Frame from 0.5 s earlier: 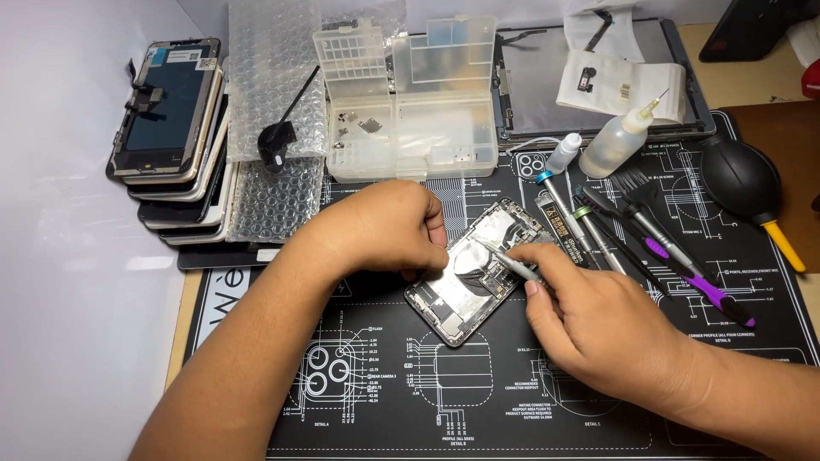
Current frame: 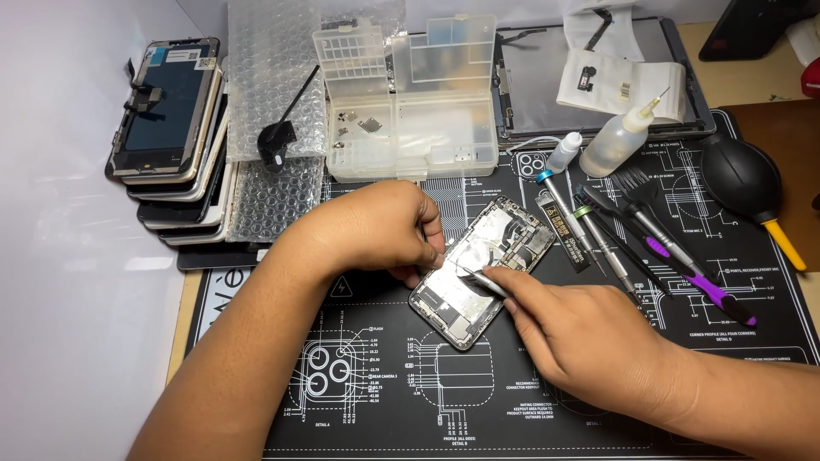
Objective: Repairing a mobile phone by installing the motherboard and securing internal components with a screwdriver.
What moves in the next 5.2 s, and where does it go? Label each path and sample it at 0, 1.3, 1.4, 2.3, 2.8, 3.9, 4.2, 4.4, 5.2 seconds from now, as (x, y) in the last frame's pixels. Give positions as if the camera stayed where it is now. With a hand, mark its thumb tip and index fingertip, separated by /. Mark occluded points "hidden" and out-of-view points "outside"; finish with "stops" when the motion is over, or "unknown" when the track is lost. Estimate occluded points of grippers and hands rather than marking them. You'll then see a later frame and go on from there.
slim metal pry tool: (488, 283) (471, 294) (470, 294) (475, 272) (460, 301) (457, 299) hidden hidden hidden
left hand: (435, 264)/(437, 265) (435, 263)/(437, 263) (431, 260)/(435, 265) (428, 261)/(434, 263) (430, 261)/(431, 265) (417, 258)/(429, 268) (432, 252)/(423, 264) (433, 249)/(434, 262) (444, 262)/(440, 262)
right hand: (513, 312)/(487, 270) (504, 329)/(475, 281) (505, 332)/(475, 282) (513, 316)/(485, 262) (500, 340)/(467, 288) (494, 339)/(465, 288) (489, 338)/(461, 292) (495, 339)/(468, 295) (505, 342)/(466, 296)

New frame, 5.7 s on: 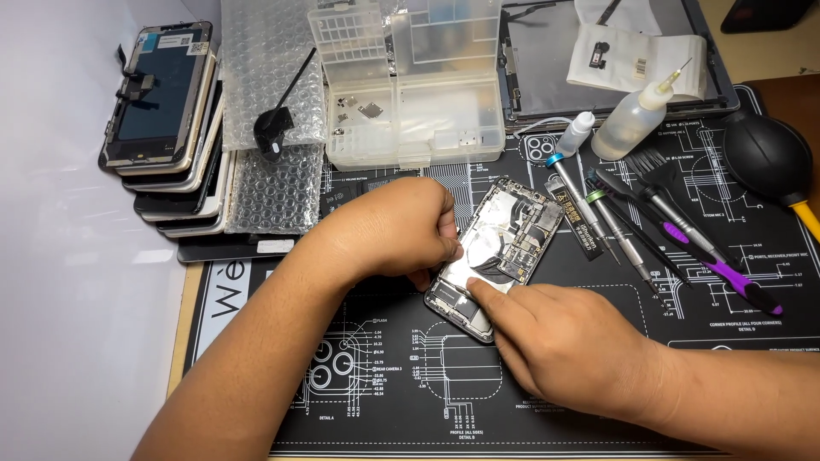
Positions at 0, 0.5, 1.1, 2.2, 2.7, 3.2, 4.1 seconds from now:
right hand: (497, 325)/(475, 286) (487, 315)/(489, 293) stops

